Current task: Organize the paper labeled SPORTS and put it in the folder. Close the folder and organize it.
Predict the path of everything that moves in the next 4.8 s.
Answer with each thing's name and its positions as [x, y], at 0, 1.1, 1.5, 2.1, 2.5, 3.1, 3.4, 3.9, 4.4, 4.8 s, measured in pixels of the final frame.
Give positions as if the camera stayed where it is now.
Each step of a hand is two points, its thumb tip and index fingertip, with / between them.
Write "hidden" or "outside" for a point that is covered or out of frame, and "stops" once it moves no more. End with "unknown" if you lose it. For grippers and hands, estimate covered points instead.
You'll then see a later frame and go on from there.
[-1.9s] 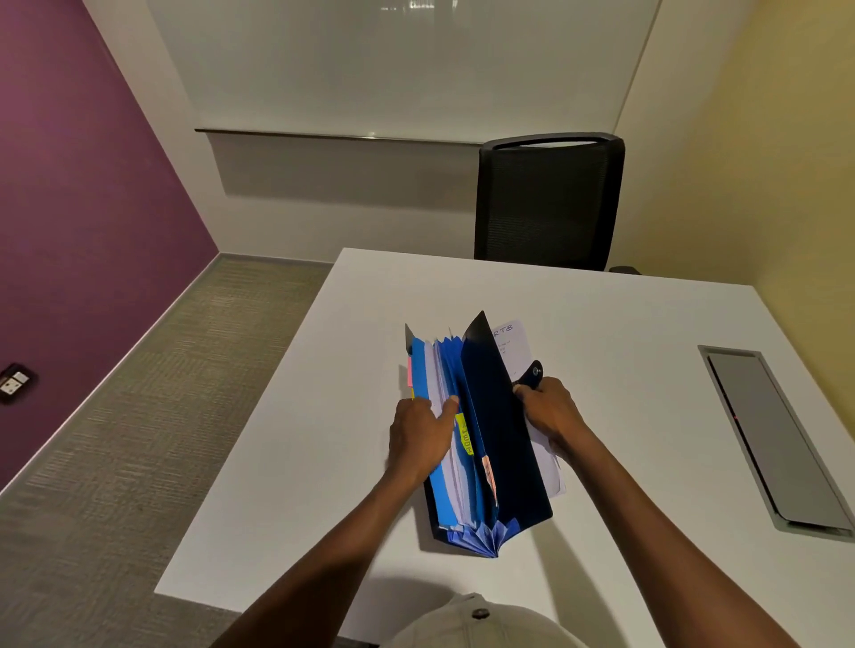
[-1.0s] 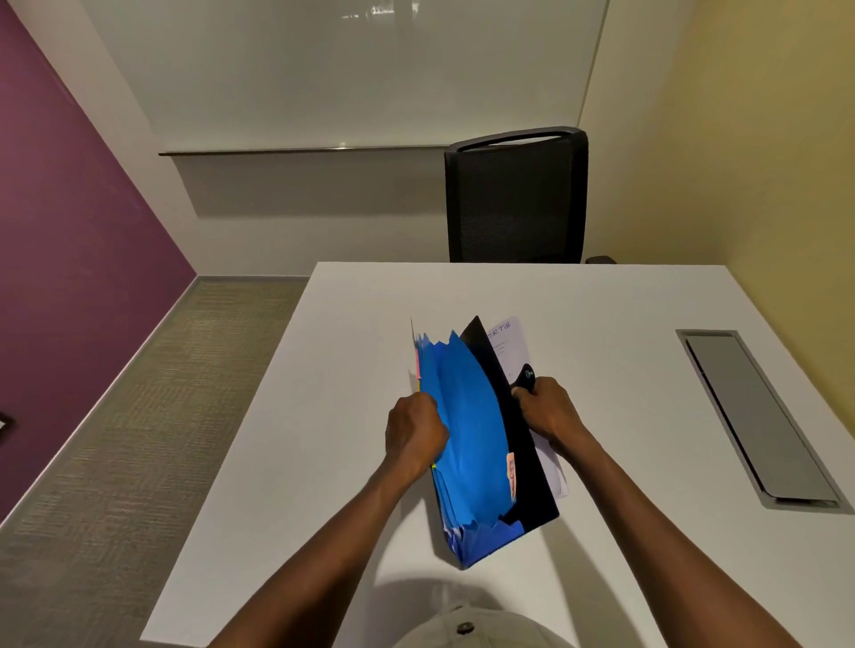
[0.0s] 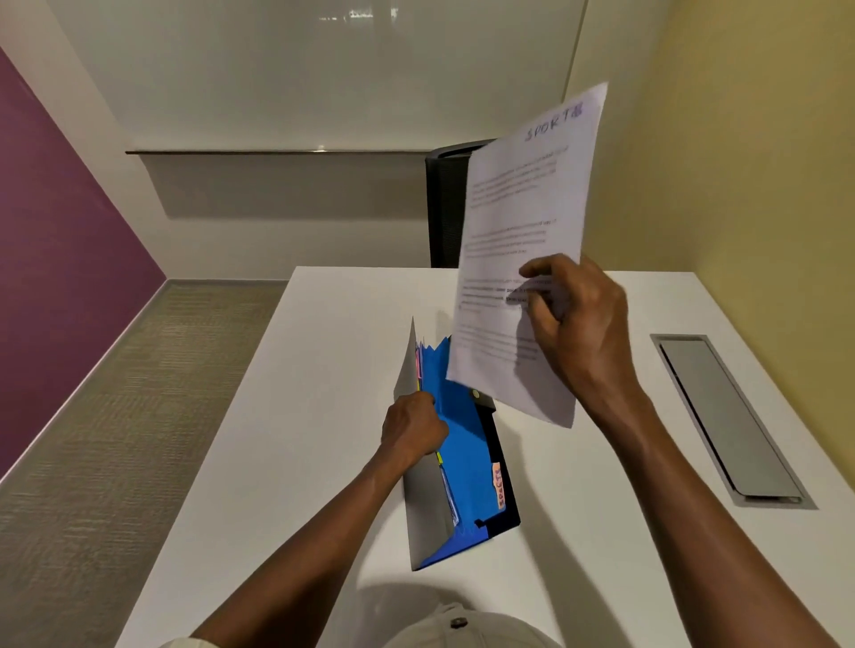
black expanding folder with blue dividers: [458, 452] [449, 451] [444, 449] [440, 446] [441, 445] [456, 447] [470, 449] [510, 474] [527, 479] [523, 477]
white paper labeled SPORTS: [521, 261] [449, 419] [432, 435] [430, 434] [432, 440] [448, 439] hidden hidden hidden hidden
left hand: [434, 423]/[435, 412] [431, 430]/[422, 410] [425, 417]/[412, 401] [416, 419]/[405, 400] [412, 418]/[406, 398] [426, 418]/[418, 395] [515, 431]/[493, 370] [513, 485]/[501, 446] [507, 528]/[516, 481] [506, 531]/[514, 481]
right hand: [538, 289]/[536, 270] [452, 396]/[448, 408] [438, 436]/[445, 437] [444, 427]/[442, 439] [442, 447]/[434, 445] [505, 395]/[511, 383] [519, 412]/[516, 426] [583, 453]/[573, 460] [603, 460]/[601, 480] [573, 472]/[570, 483]

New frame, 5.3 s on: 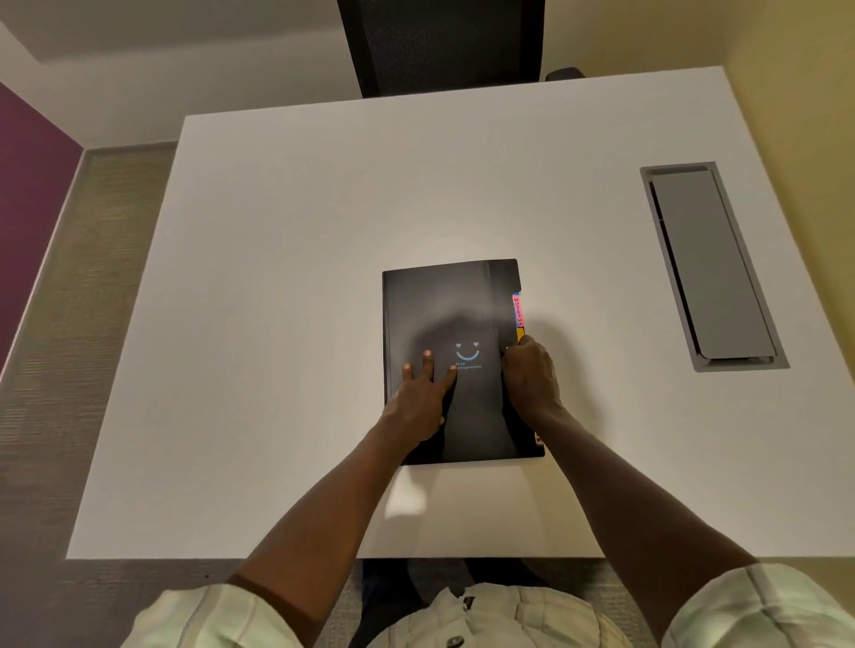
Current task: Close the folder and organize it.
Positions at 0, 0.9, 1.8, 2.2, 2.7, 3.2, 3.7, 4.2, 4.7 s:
left hand: [438, 416]/[451, 363] [424, 394]/[431, 363] [418, 402]/[424, 354] [419, 409]/[424, 356] [432, 408]/[430, 357] stops
right hand: [506, 353]/[509, 360] [508, 361]/[512, 358] [512, 362]/[509, 356] [518, 360]/[513, 353] [506, 346]/[515, 351] [511, 336]/[514, 344] [518, 332]/[513, 345] [519, 338]/[514, 349] [506, 345]/[507, 353]

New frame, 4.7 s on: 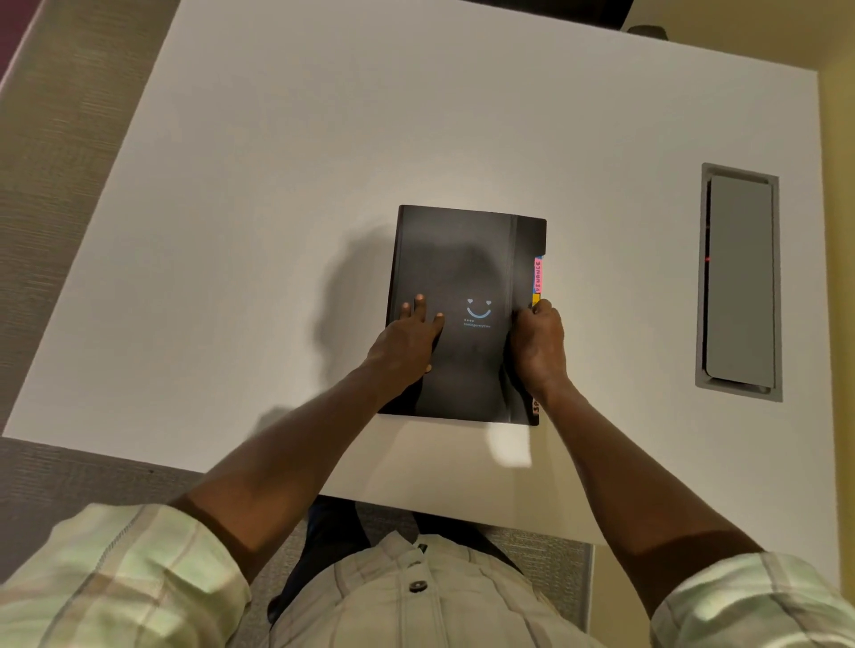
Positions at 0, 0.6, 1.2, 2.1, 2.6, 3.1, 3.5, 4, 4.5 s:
black expanding folder with blue dividers: [466, 314] [468, 312] [465, 312] [467, 314] [466, 311] [470, 295] [448, 257] [324, 292] [187, 290]
left hand: [426, 364]/[437, 308] [427, 363]/[437, 307] [424, 362]/[437, 308] [423, 361]/[439, 302] [409, 298]/[379, 282] [386, 261]/[378, 246] [349, 207]/[339, 197] [221, 247]/[220, 233] [82, 260]/[93, 243]
right hand: [523, 318]/[521, 326] [525, 314]/[523, 330] [525, 327]/[522, 328] [512, 322]/[520, 313] [519, 308]/[537, 316] [530, 299]/[546, 305] [532, 254]/[527, 265] [398, 290]/[417, 287] [271, 313]/[264, 293]

